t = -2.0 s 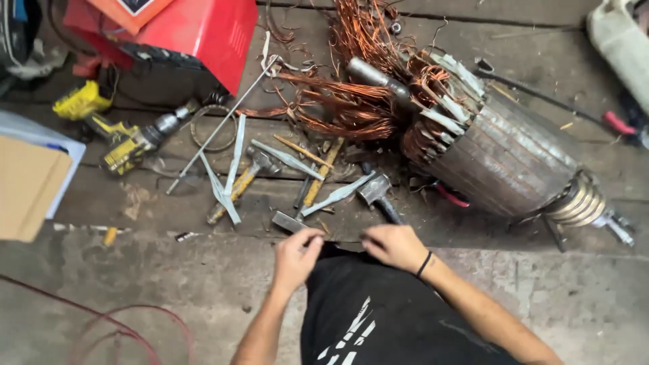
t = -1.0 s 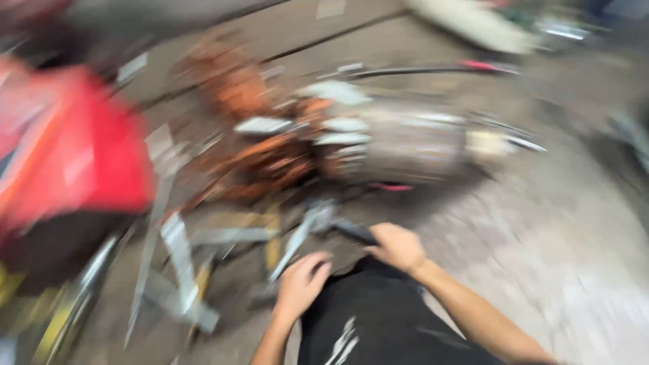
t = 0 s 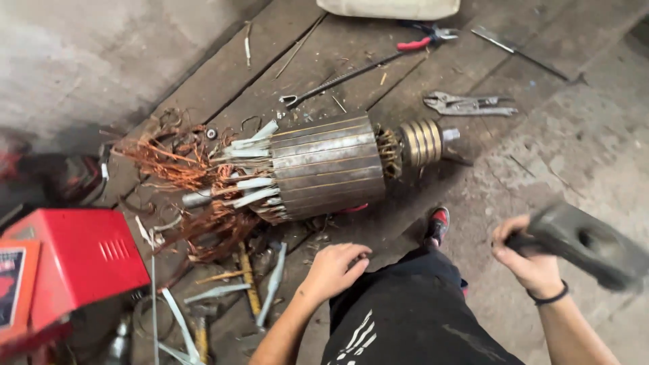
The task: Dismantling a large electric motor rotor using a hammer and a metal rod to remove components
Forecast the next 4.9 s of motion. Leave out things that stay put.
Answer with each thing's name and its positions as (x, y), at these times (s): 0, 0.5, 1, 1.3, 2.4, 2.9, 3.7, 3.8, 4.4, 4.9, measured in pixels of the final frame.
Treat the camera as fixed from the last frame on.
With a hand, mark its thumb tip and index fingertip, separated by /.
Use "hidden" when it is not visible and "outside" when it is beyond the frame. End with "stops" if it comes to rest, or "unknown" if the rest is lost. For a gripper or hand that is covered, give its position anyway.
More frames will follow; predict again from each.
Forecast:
small sledgehammer with dark metal handle: (563, 241) (544, 134) (515, 110) stops
metal rod with flat chisel blade: (519, 54) (519, 54) (519, 54) (519, 54) (478, 151) (339, 228) (444, 206) (446, 204) (435, 183) (434, 173)
left hand: (365, 261)/(368, 253) (476, 214)/(472, 207) (510, 186)/(506, 187) (508, 193)/(499, 189) (429, 239)/(427, 228) (328, 232)/(339, 229) (431, 209)/(442, 217) (434, 208)/(444, 215) (420, 187)/(432, 195) (455, 188)/(463, 161)
right hand: (496, 248)/(505, 239) (530, 167)/(543, 171) (522, 133)/(538, 154) (573, 76)/(583, 64) (496, 164)/(491, 154) (387, 242)/(381, 233) (496, 215)/(486, 207) (498, 212)/(487, 204) (482, 183)/(471, 175) (472, 170)/(465, 164)

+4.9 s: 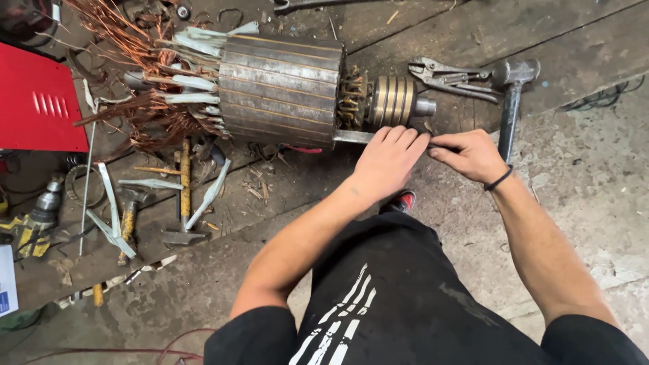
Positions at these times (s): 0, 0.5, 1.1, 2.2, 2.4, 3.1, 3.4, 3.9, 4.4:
small sledgehammer with dark metal handle: (510, 107) (510, 107) (499, 180) (614, 238) (464, 215) (531, 242) (536, 243) (593, 275) (600, 274)
metal rod with flat chisel blade: (393, 141) (409, 140) (406, 137) (407, 146) (405, 145) (404, 155) (401, 157) (402, 162) (399, 165)
left hand: (408, 163)/(425, 139) (437, 152)/(415, 148) (437, 154)/(414, 147) (431, 159)/(402, 152) (426, 160)/(399, 151) (421, 167)/(396, 161) (419, 169)/(395, 164) (418, 173)/(396, 168) (414, 175)/(392, 169)
right hand: (433, 152)/(429, 143) (527, 143)/(542, 140) (474, 203)/(480, 213) (606, 252)/(561, 247) (466, 225)/(440, 240) (531, 252)/(495, 261) (532, 254)/(496, 261) (597, 288)/(551, 275) (596, 290)/(554, 282)

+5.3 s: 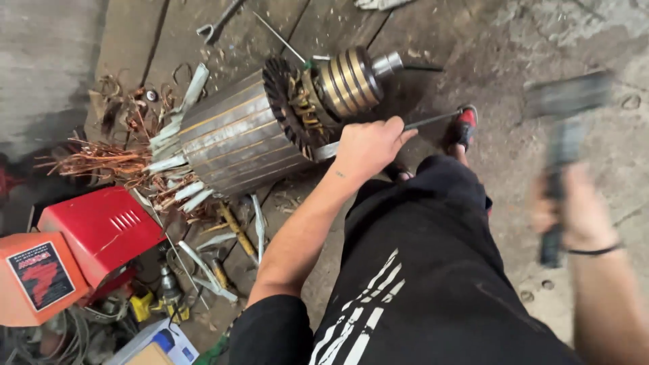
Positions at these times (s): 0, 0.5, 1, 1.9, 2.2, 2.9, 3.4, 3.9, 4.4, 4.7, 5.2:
small sledgehammer with dark metal handle: (562, 152) (505, 157) (489, 158) outside (512, 171) outside (570, 160) (493, 167) (482, 155) outside outside
left hand: (415, 137)/(387, 141) (414, 133)/(384, 140) (413, 131)/(386, 136) (404, 130)/(383, 139) (401, 126)/(381, 138) (402, 128)/(381, 139) (398, 128)/(379, 139) (399, 128)/(380, 137) (396, 127)/(377, 136) (399, 127)/(378, 138) (394, 134)/(375, 143)
right hand: (576, 170)/(548, 194) (522, 160)/(503, 193) (505, 164)/(495, 195) outside (534, 168)/(515, 201) outside/(630, 180) (584, 164)/(560, 194) (512, 170)/(494, 202) (520, 157)/(508, 161) outside outside

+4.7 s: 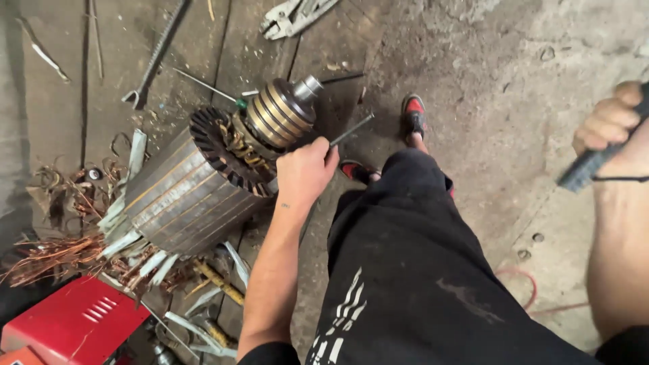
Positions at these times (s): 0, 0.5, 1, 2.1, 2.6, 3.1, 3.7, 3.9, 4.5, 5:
small sledgehammer with dark metal handle: (619, 137) (581, 99) (471, 156) (439, 162) (413, 160) (545, 109) (475, 126) (471, 159) (492, 135) (445, 173)
metal rod with flat chisel blade: (320, 151) (318, 160) (322, 160) (324, 159) (325, 160) (326, 156) (324, 156) (322, 156) (321, 156) (321, 166)
left hand: (332, 147)/(315, 164) (330, 155)/(314, 168) (328, 156)/(315, 169) stops
right hand: (635, 87)/(623, 108) (597, 103)/(568, 141) (487, 149)/(476, 180) (455, 151)/(447, 186) (425, 161)/(446, 184) (537, 129)/(530, 151) (499, 134)/(486, 156) (479, 156)/(473, 189) (502, 143)/(488, 167) (461, 163)/(451, 194)

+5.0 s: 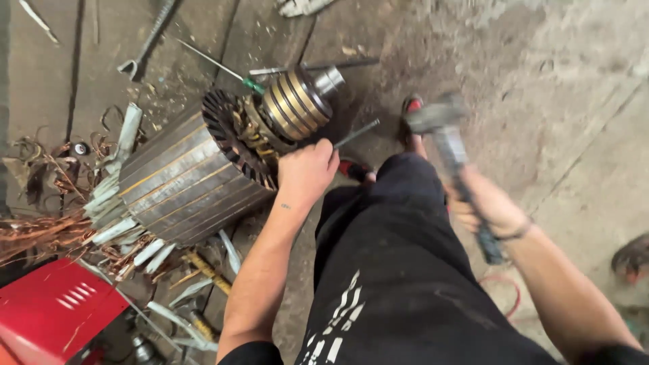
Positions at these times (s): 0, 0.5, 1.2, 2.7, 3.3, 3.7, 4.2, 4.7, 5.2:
small sledgehammer with dark metal handle: (455, 164) (424, 146) (500, 135) (454, 130) (418, 154) (568, 139) (594, 159) (556, 113) (446, 158)
left hand: (332, 142)/(319, 153) (333, 144)/(319, 154) (334, 146)/(318, 159) (196, 131)/(182, 107) (195, 135)/(182, 109) stops
right hand: (473, 154)/(460, 186) (429, 159)/(433, 188) (482, 165)/(503, 174) (448, 154)/(466, 166) (430, 186)/(433, 188) (577, 102)/(571, 126) (587, 118)/(594, 136) (526, 152)/(536, 159) (429, 186)/(452, 198)

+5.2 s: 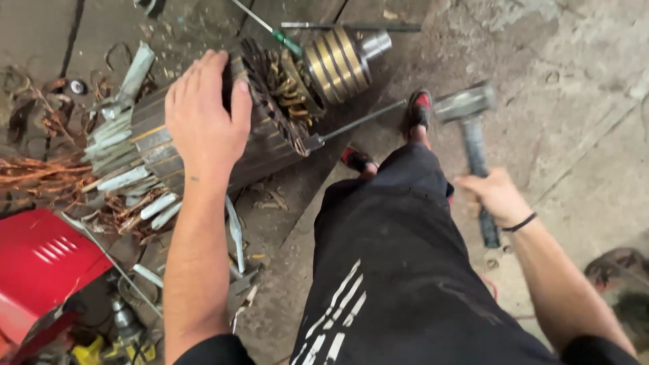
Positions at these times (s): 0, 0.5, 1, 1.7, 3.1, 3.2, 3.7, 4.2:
small sledgehammer with dark metal handle: (475, 150) (433, 165) (388, 151) (387, 145) (469, 57) (471, 69) (429, 147) (395, 150)
left hand: (235, 85)/(223, 59) (233, 90)/(217, 67) (229, 90)/(216, 75) (233, 88)/(219, 77) (230, 86)/(212, 67) (230, 86)/(212, 67) (226, 86)/(212, 77) (228, 83)/(210, 84)
right hand: (453, 178)/(476, 190) (440, 165)/(448, 162) (385, 146)/(411, 147) (392, 135)/(409, 138) (461, 66)/(488, 60) (461, 84)/(485, 73) (422, 157)/(437, 133) (387, 162)/(405, 141)

